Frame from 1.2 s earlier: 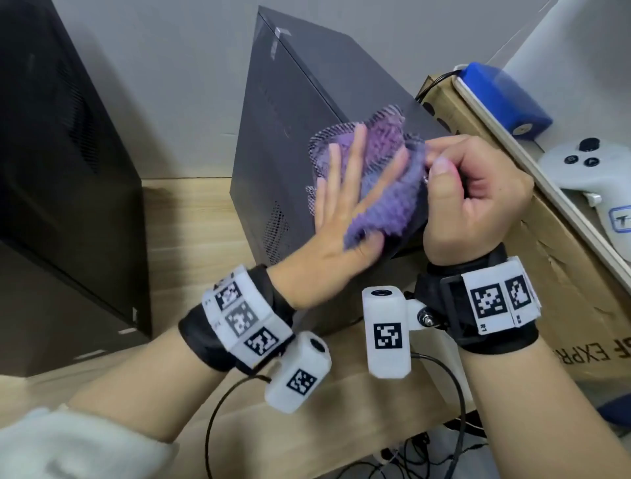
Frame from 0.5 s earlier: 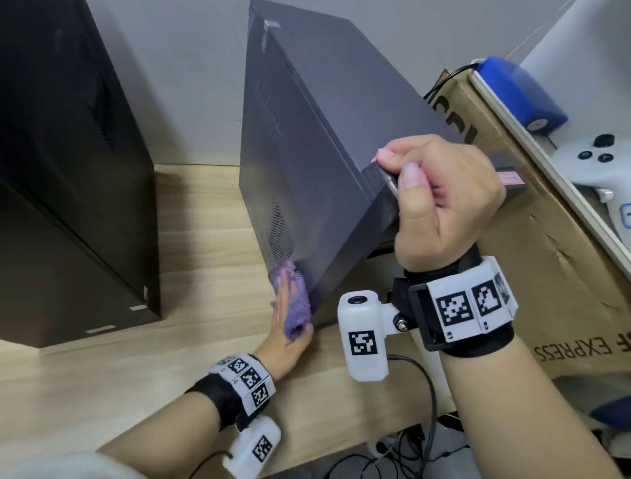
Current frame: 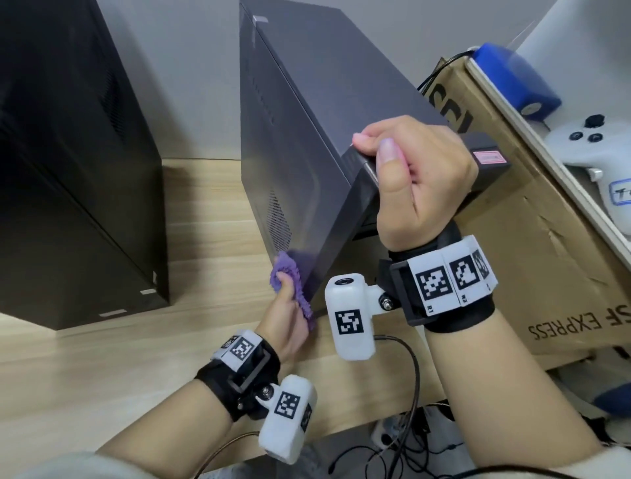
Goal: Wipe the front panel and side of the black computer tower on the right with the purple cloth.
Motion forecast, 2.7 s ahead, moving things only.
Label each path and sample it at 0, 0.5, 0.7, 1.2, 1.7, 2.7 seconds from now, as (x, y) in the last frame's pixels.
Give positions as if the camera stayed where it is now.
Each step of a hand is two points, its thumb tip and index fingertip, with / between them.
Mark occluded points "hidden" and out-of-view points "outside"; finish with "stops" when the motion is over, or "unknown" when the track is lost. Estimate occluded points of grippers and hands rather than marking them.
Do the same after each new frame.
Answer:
purple cloth: (291, 284) (357, 148) (386, 154) (334, 147) (309, 141) (15, 422)
slim matte black computer tower: (333, 158) (357, 166) (359, 164) (347, 166) (339, 170) (236, 212)
left hand: (293, 265)/(310, 273) (406, 174)/(370, 124) (406, 173)/(434, 103) (359, 157)/(350, 108) (327, 141)/(333, 115) (4, 414)/(10, 405)
right hand: (392, 123)/(360, 147) (523, 190)/(512, 159) (489, 209)/(468, 191) (448, 216)/(425, 225) (439, 218)/(416, 227) (36, 378)/(54, 371)

